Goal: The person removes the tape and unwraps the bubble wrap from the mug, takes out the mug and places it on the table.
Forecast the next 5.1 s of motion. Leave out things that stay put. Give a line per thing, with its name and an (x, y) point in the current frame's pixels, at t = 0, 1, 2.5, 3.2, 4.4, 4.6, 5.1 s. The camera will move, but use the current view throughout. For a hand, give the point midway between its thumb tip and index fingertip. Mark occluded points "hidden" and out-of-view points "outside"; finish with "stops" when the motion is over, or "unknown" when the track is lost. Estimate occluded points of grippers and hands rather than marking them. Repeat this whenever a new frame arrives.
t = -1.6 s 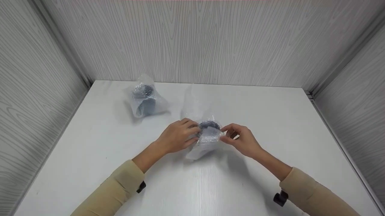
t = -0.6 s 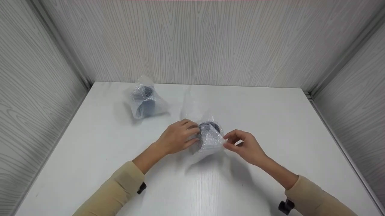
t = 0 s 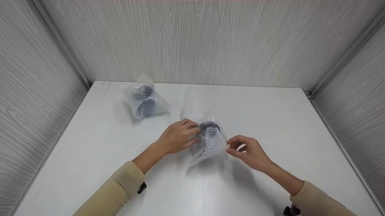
right hand: (224, 145) (226, 163) (223, 172) (226, 154) (216, 134) stops

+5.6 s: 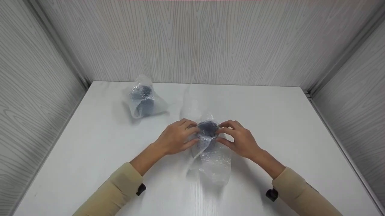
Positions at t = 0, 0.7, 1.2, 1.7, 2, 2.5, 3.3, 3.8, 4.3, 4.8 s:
left hand: (197, 133) (204, 138) (204, 138) (203, 136) (201, 136) (197, 134) (185, 135) (176, 137) (168, 141) (164, 148)

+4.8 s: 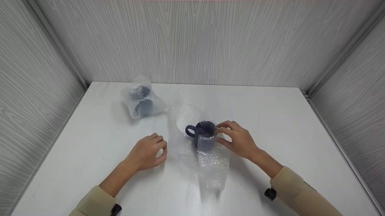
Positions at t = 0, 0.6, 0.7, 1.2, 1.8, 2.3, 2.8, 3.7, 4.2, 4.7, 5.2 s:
clear bubble wrap sheet: (200, 148) (199, 149) (199, 149) (197, 148) (194, 147) (192, 146) (191, 146) (193, 148) stops
left hand: (163, 148) (166, 146) (168, 145) (178, 140) (168, 134) (156, 133) (147, 140) (151, 131) (175, 130) (188, 133) (194, 133)

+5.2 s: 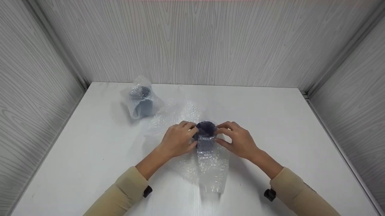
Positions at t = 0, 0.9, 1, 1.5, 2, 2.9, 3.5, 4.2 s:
right hand: (212, 135) (212, 134) (210, 134) (204, 135) (203, 138) (204, 137) (207, 135) (212, 134)

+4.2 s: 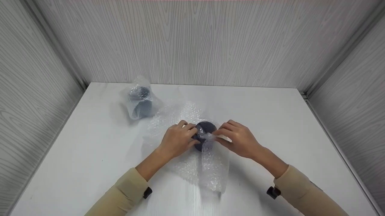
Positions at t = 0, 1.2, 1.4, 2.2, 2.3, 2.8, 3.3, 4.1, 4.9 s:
right hand: (212, 135) (211, 138) (207, 136) (204, 137) (205, 136) (211, 133) (217, 133) (229, 134) (241, 135)

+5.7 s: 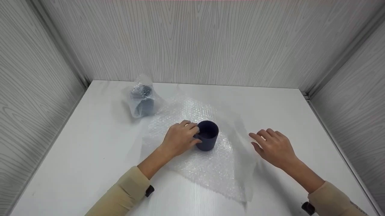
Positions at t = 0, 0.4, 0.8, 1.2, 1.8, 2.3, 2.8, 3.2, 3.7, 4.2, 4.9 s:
right hand: (250, 135) (255, 136) (259, 137) (258, 134) (256, 139) (253, 139) (252, 142) (252, 143) (252, 144) (251, 140) (232, 130)

